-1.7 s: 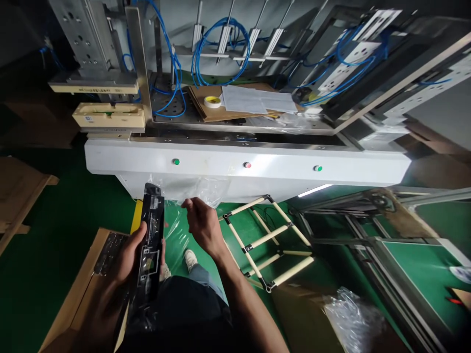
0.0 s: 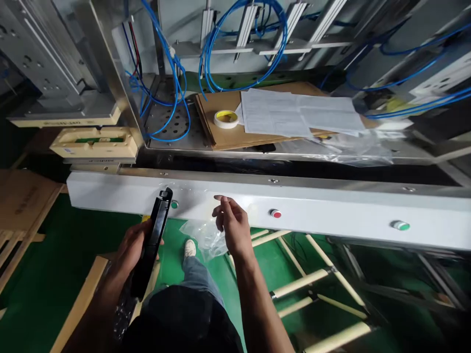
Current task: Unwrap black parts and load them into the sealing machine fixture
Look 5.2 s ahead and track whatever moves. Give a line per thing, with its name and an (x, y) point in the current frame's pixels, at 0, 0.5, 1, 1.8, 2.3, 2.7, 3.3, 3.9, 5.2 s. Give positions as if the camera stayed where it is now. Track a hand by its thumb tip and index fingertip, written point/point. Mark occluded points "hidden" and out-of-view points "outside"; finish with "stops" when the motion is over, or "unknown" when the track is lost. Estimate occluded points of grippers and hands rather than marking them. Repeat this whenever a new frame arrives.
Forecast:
long black plastic panel: (152, 243) (194, 192) (204, 190) (215, 184) (196, 154) (122, 124) (170, 171) (108, 174) (90, 131)
clear plastic bag: (152, 245) (199, 184) (224, 185) (221, 173) (218, 176) (212, 176) (215, 172) stops
left hand: (151, 221)/(160, 235) (197, 174)/(190, 189) (210, 163)/(204, 182) (204, 190)/(209, 169) (185, 169)/(191, 161) (148, 146)/(144, 143) (173, 173)/(179, 177) (71, 158)/(92, 164) (67, 146)/(70, 142)
right hand: (222, 194)/(215, 199) (286, 179)/(309, 166) (220, 187)/(212, 184) (224, 189)/(219, 184) (206, 194)/(218, 177) (205, 198)/(222, 181) (211, 195)/(224, 180) (130, 170)/(127, 154) (98, 131)/(103, 120)

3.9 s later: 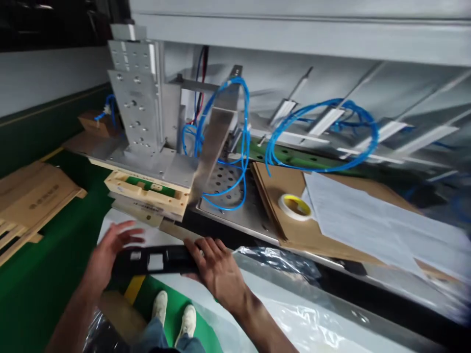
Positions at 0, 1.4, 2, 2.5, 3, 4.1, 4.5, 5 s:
long black plastic panel: (156, 261) (141, 179) (141, 183) (153, 195) hidden hidden hidden hidden
clear plastic bag: (280, 275) (280, 275) (280, 275) (280, 275) (280, 275) (296, 306) (289, 301) (326, 331)
left hand: (122, 227)/(136, 227) (118, 199)/(120, 190) (123, 190)/(119, 173) (206, 334)/(220, 315) outside (251, 278)/(237, 267) (253, 262)/(239, 252) (273, 296)/(261, 270)
right hand: (183, 263)/(183, 237) (151, 184)/(159, 172) (161, 207)/(169, 190) outside outside outside/(323, 346) outside/(311, 339) outside/(321, 344)

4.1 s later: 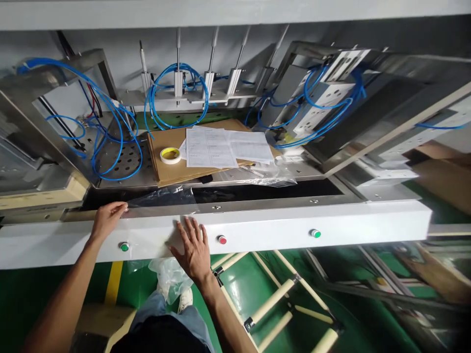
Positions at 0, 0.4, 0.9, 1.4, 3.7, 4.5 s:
left hand: (127, 204)/(127, 205) (127, 194)/(127, 194) (133, 206)/(132, 196) (141, 233)/(142, 202) unknown
right hand: (172, 245)/(177, 220) (172, 245)/(175, 222) (175, 237)/(183, 221) (176, 235)/(194, 216) unknown

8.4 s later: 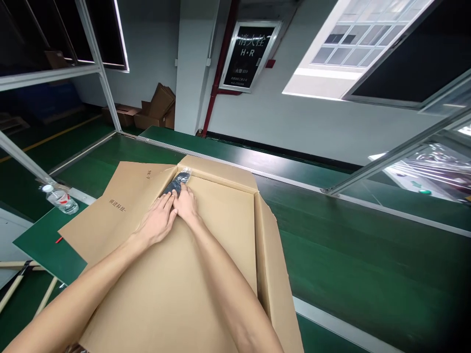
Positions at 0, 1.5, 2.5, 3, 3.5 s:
left hand: (175, 209)/(173, 195) (161, 232)/(163, 213) (166, 234)/(162, 214) (130, 315)/(133, 275) outside
right hand: (177, 188)/(181, 181) (188, 178)/(191, 171) (228, 203)/(237, 198) (228, 202)/(229, 203) (195, 219)/(202, 209)

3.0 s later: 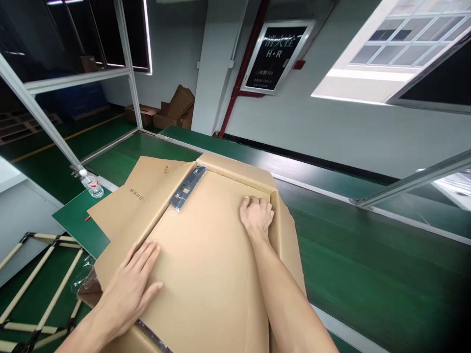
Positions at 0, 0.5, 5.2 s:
left hand: (159, 277)/(163, 244) (69, 351)/(72, 315) outside
right hand: (247, 197)/(248, 199) (216, 207)/(222, 201) unknown

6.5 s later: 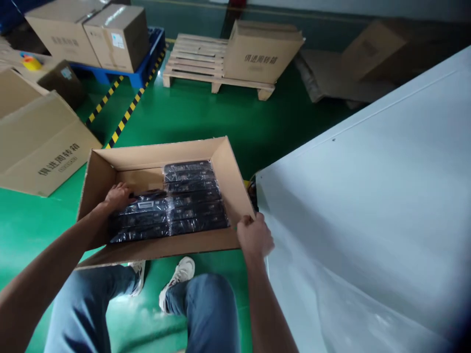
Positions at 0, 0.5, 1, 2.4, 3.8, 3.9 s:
open cardboard box of black parts: (168, 204) (152, 212) stops
black panel in clear wrap: (141, 197) outside hidden hidden hidden outside
left hand: (139, 196)/(133, 195) outside unknown
right hand: (248, 215)/(252, 213) outside/(170, 325) unknown

